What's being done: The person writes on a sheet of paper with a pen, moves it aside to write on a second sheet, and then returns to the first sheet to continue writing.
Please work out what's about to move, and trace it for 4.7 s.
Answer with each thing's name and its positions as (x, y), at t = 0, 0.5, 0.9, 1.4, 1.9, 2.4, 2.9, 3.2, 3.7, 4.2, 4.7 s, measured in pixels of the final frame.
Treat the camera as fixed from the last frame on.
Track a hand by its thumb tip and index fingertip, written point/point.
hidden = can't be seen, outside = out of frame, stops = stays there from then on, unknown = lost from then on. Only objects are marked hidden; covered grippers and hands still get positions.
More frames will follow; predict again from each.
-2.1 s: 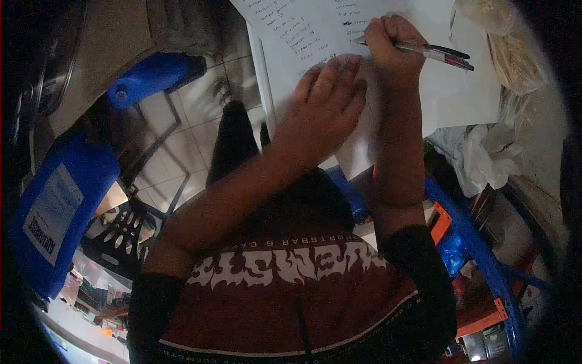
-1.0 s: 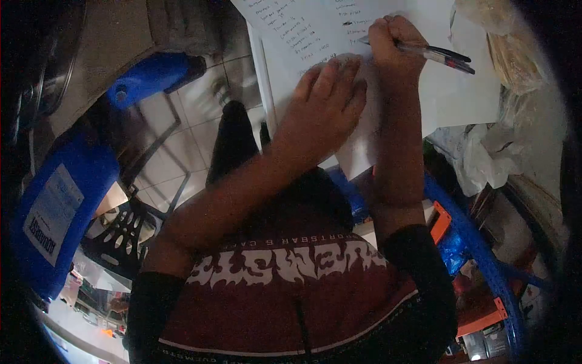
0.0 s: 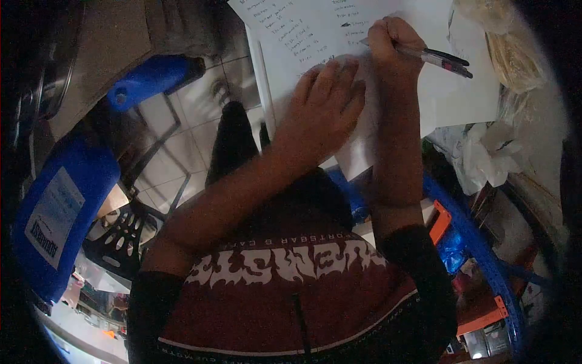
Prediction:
pair of ballpoint pens, black and red: (421, 55) (425, 60) (430, 82) (435, 72) (415, 49) (415, 47) (412, 48) (415, 48) (415, 50) (420, 53) (431, 52)
left hand: (346, 112)/(359, 84) (348, 113)/(363, 84) (345, 124)/(364, 99) (345, 117)/(367, 86) (345, 116)/(366, 86) (346, 117)/(363, 89) stops
right hand: (375, 28)/(386, 44) (398, 27)/(395, 44) (418, 41)/(392, 52) (435, 35)/(400, 37) (371, 8)/(375, 33) (361, 18)/(385, 42) (361, 21)/(384, 42) (359, 24)/(382, 42) (363, 24)/(385, 43) (368, 23)/(389, 44) (391, 16)/(400, 40)

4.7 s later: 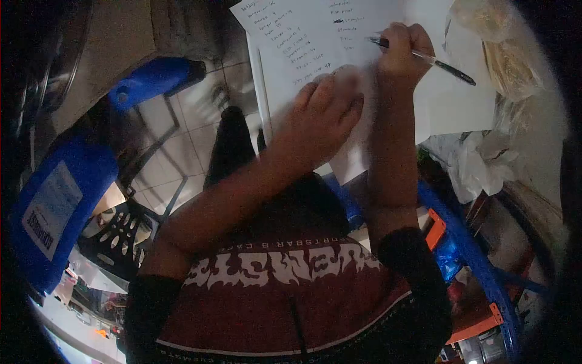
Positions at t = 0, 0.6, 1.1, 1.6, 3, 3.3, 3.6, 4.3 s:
pair of ballpoint pens, black and red: (424, 58) (411, 47) (419, 51) (416, 51) (419, 53) (431, 56) (438, 85) (431, 92)
left hand: (340, 122)/(356, 97) (352, 139)/(370, 100) (352, 138)/(372, 99) (354, 140)/(374, 101) (354, 139)/(374, 100) (353, 139)/(374, 100) (354, 138)/(372, 98) (353, 137)/(365, 94)
right hand: (385, 23)/(393, 46) (382, 17)/(375, 19) (382, 20)/(394, 40) (394, 27)/(399, 42) (406, 31)/(407, 43) (415, 24)/(408, 31) (427, 45)/(407, 43) (424, 54)/(402, 55)

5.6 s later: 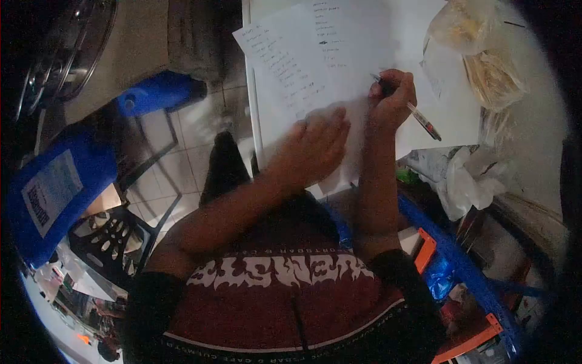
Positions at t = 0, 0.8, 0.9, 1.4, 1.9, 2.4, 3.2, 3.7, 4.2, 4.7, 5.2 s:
pair of ballpoint pens, black and red: (409, 106) (389, 83) (388, 77) (382, 76) (384, 75) (388, 76) (386, 77) (387, 77) (391, 78) (392, 77) (401, 78)
left hand: (335, 153)/(343, 124) (347, 163)/(345, 125) stops
right hand: (408, 72)/(383, 73) (354, 46)/(346, 55) (342, 48)/(341, 62) (340, 54)/(356, 73) (344, 56)/(359, 74) (343, 58)/(359, 73) (344, 57)/(359, 74) (346, 58)/(357, 73) (350, 56)/(361, 73) (352, 55)/(364, 74) (374, 47)/(379, 71)

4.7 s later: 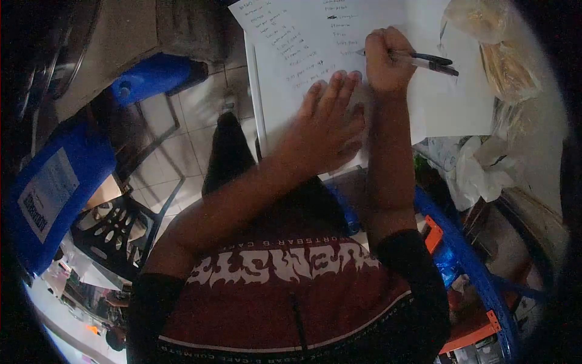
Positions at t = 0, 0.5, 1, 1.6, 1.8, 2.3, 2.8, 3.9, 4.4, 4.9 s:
pair of ballpoint pens, black and red: (410, 58) (420, 61) (413, 63) (413, 57) (413, 58) (416, 58) (417, 61) (417, 60) stops
right hand: (366, 32)/(380, 53) (390, 25)/(396, 51) (384, 27)/(373, 40) (372, 33)/(385, 51) (372, 34)/(387, 51) (375, 34)/(387, 50) (378, 33)/(385, 51) (397, 23)/(381, 30) (381, 30)/(398, 53) (379, 34)/(393, 52)

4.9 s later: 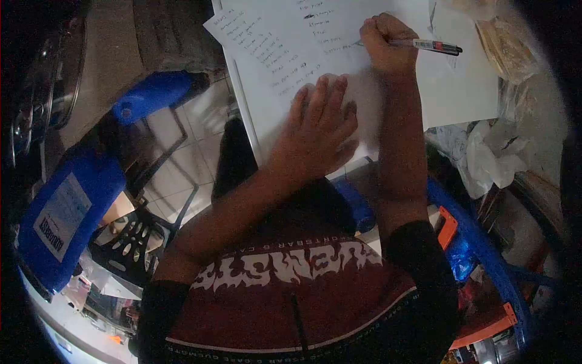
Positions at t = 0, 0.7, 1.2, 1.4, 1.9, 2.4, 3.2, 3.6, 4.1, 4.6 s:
pair of ballpoint pens, black and red: (410, 44) (410, 44) (412, 45) (412, 44) (422, 44) (424, 42) (412, 34) stops
right hand: (364, 26)/(381, 42) (365, 25)/(376, 40) (366, 23)/(376, 38) (369, 23)/(377, 39) (380, 16)/(387, 35) (386, 11)/(394, 31) (365, 5)/(379, 28) (360, 17)/(388, 29) (393, 18)/(393, 30) (384, 20)/(396, 34)

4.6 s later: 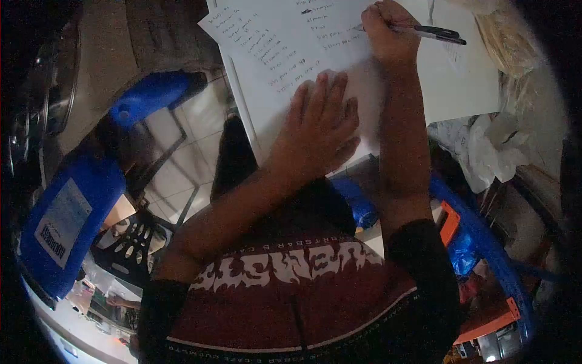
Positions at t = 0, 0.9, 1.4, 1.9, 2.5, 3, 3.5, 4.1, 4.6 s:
pair of ballpoint pens, black and red: (412, 30) (425, 35) (436, 73) (428, 74) (430, 73) (429, 74) (407, 59) (395, 55) (395, 55)
right hand: (384, 14)/(396, 28) (402, 4)/(404, 21) (437, 33)/(406, 30) (420, 29)/(394, 33) (425, 30)/(397, 35) (423, 32)/(399, 33) (344, 28)/(360, 50) (342, 37)/(363, 53) (343, 39)/(360, 52)

